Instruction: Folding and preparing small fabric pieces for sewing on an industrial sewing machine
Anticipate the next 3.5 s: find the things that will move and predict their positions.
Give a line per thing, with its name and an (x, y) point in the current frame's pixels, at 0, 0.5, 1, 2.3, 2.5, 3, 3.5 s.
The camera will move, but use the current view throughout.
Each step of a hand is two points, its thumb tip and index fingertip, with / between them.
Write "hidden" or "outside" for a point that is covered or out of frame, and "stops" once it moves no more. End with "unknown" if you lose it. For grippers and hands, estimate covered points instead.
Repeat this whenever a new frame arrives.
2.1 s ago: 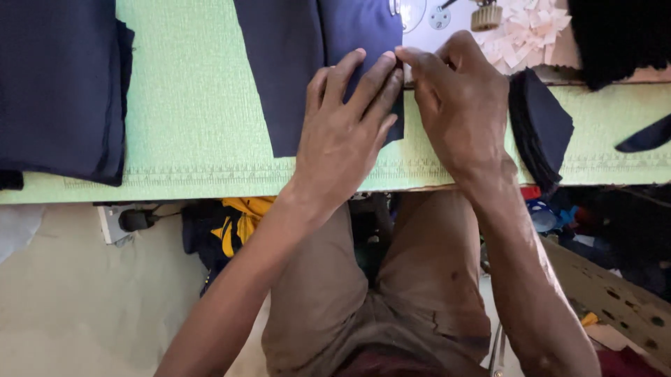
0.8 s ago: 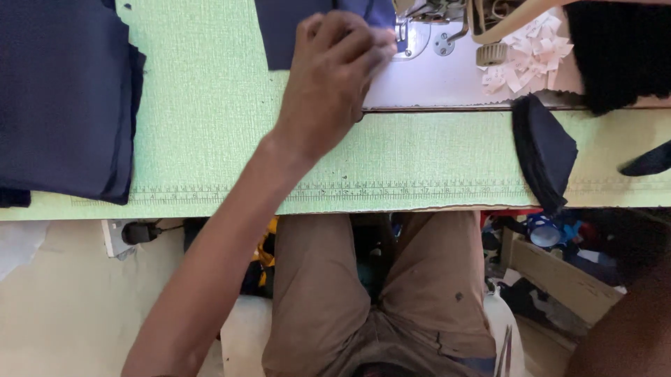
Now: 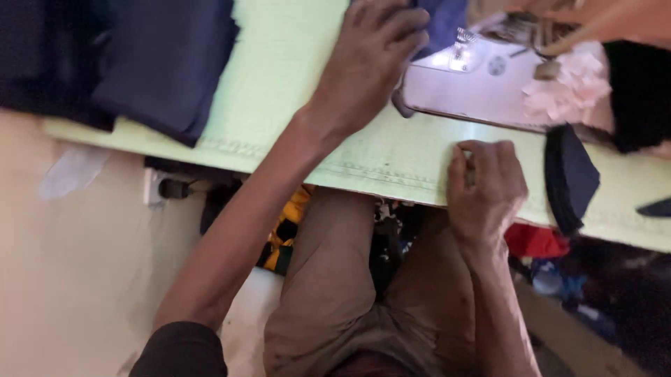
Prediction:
navy fabric panel: hidden (204, 45) (369, 105) (408, 150) (406, 141) (406, 141) (394, 150)
small triangular navy fabric piece: hidden hidden hidden (574, 156) (590, 156) (466, 139) (445, 92)
left hand: (408, 35)/(423, 25) (189, 23)/(181, 24) (407, 165)/(421, 133) (478, 156)/(485, 119) (536, 171)/(529, 148) (480, 130)/(477, 123) (442, 74)/(445, 56)
right hand: (469, 143)/(466, 146) (469, 146)/(468, 148) (435, 155)/(434, 136) (585, 166)/(589, 165) (590, 165)/(589, 166) (475, 161)/(487, 159) (456, 124)/(449, 122)

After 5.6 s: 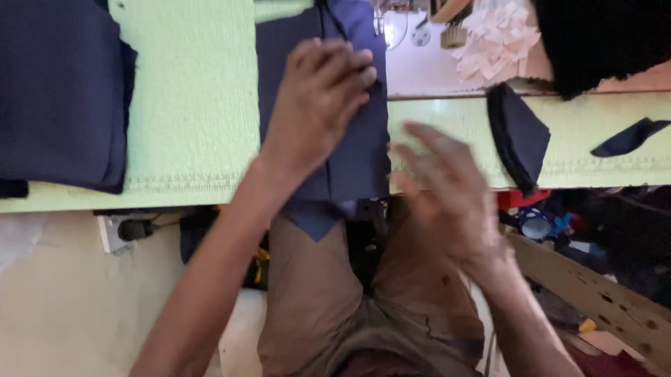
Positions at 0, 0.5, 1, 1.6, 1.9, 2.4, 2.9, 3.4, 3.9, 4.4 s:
navy fabric panel: (325, 120) (321, 106) (315, 88) (313, 83) (313, 80) (300, 84) (321, 101) (325, 95) (321, 79) (316, 77)
small white label: hidden hidden hidden (464, 62) (468, 60) (458, 70) (399, 91) (395, 116) (467, 122) (424, 123)
left hand: (370, 89)/(374, 71) (358, 15)/outside (383, 122)/(389, 104) (377, 119)/(385, 102) (378, 119)/(385, 101) (378, 85)/(383, 72) (362, 62)/(353, 57) (370, 118)/(371, 113) (380, 121)/(382, 120) (425, 125)/(422, 116)
right hand: (402, 169)/(403, 141) (373, 153)/(370, 138) (466, 58)/(471, 55) (469, 63)/(467, 53) (464, 55)/(467, 45) (451, 66)/(453, 68) (394, 86)/(393, 79) (392, 114)/(398, 102) (453, 126)/(449, 126) (422, 126)/(413, 125)

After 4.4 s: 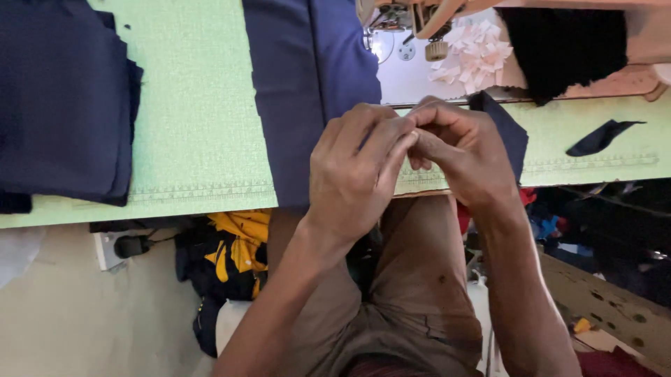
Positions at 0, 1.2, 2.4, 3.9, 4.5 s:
navy fabric panel: (315, 92) (313, 102) (323, 100) (323, 94) (301, 105)
small white label: (412, 131) (365, 81) hidden hidden hidden
small triangular navy fabric piece: hidden hidden hidden (403, 181) (372, 109)
left hand: (413, 132)/(410, 124) (363, 115)/(364, 94) (358, 66)/(357, 37) (409, 153)/(403, 160) (371, 108)/(366, 78)
right hand: (411, 134)/(402, 134) (374, 72)/(377, 83) (365, 171)/(364, 150) (420, 183)/(426, 169) (391, 137)/(390, 134)

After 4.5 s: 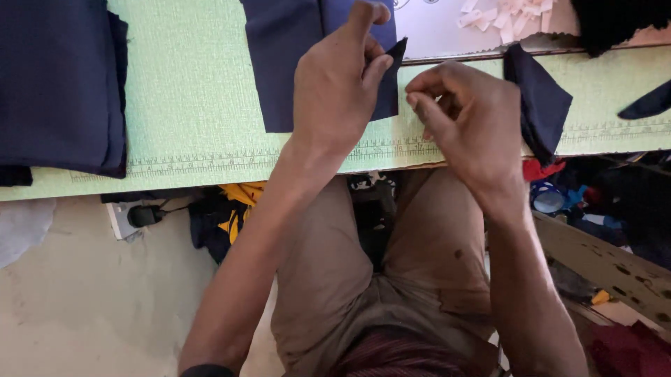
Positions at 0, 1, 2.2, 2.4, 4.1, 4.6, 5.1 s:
navy fabric panel: (304, 58) (316, 64) (314, 64) (313, 67) (300, 11) outside outside
small triangular navy fabric piece: (388, 61) (390, 55) (383, 52) (382, 50) outside outside outside
left hand: (387, 60)/(381, 21) (381, 53)/(385, 14) (379, 57)/(386, 22) (379, 56)/(386, 18) (382, 39)/outside (361, 10)/(363, 1) (355, 24)/(365, 18)
right hand: (409, 94)/(408, 91) (394, 116)/(393, 85) (389, 106)/(391, 95) (390, 110)/(392, 98) (427, 31)/outside unknown

